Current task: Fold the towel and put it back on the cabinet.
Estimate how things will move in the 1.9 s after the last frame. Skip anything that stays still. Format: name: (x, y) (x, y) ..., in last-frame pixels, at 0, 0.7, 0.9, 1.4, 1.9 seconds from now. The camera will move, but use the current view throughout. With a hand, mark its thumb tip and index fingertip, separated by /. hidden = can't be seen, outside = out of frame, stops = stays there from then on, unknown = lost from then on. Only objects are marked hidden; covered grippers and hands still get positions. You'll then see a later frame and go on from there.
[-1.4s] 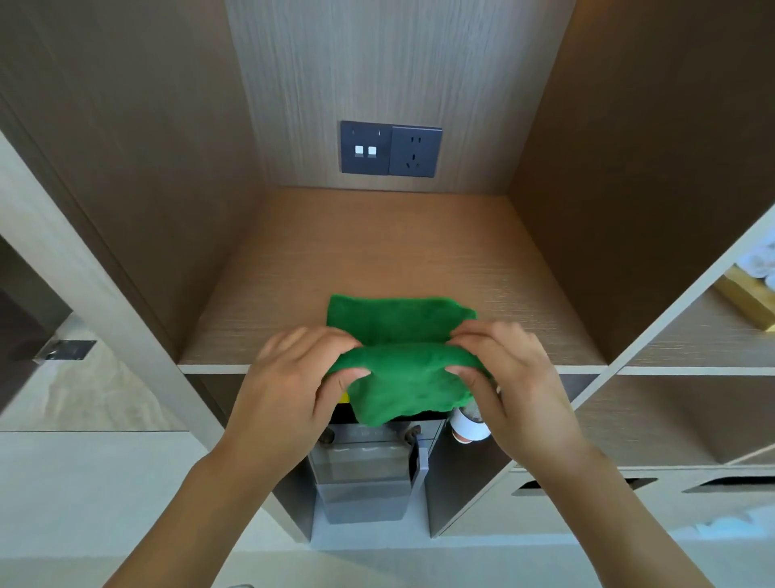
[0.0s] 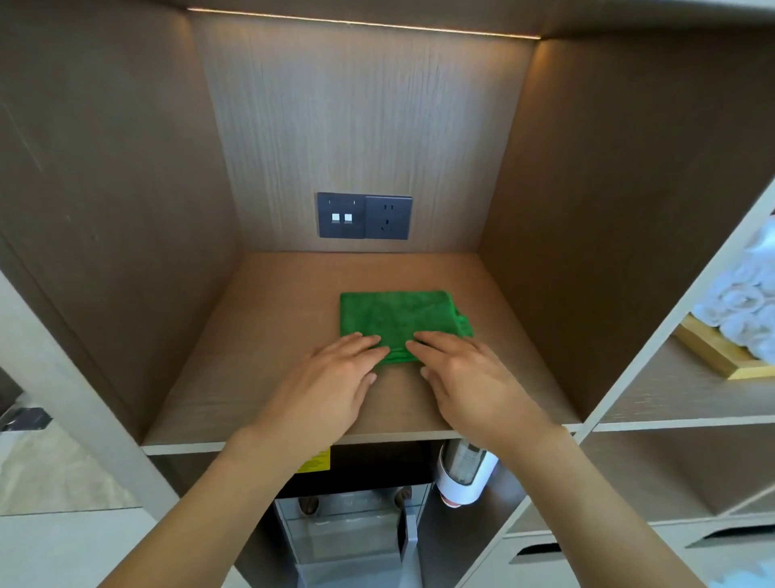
green towel: (401, 323) (436, 279) (442, 270) (447, 263) (447, 263)
left hand: (371, 368)/(387, 340) (417, 320)/(421, 290) (429, 311)/(430, 281) (437, 303)/(436, 274) (424, 301)/(422, 275)
right hand: (428, 366)/(408, 338) (448, 311)/(443, 287) (454, 301)/(451, 278) (454, 294)/(457, 272) (450, 295)/(458, 274)

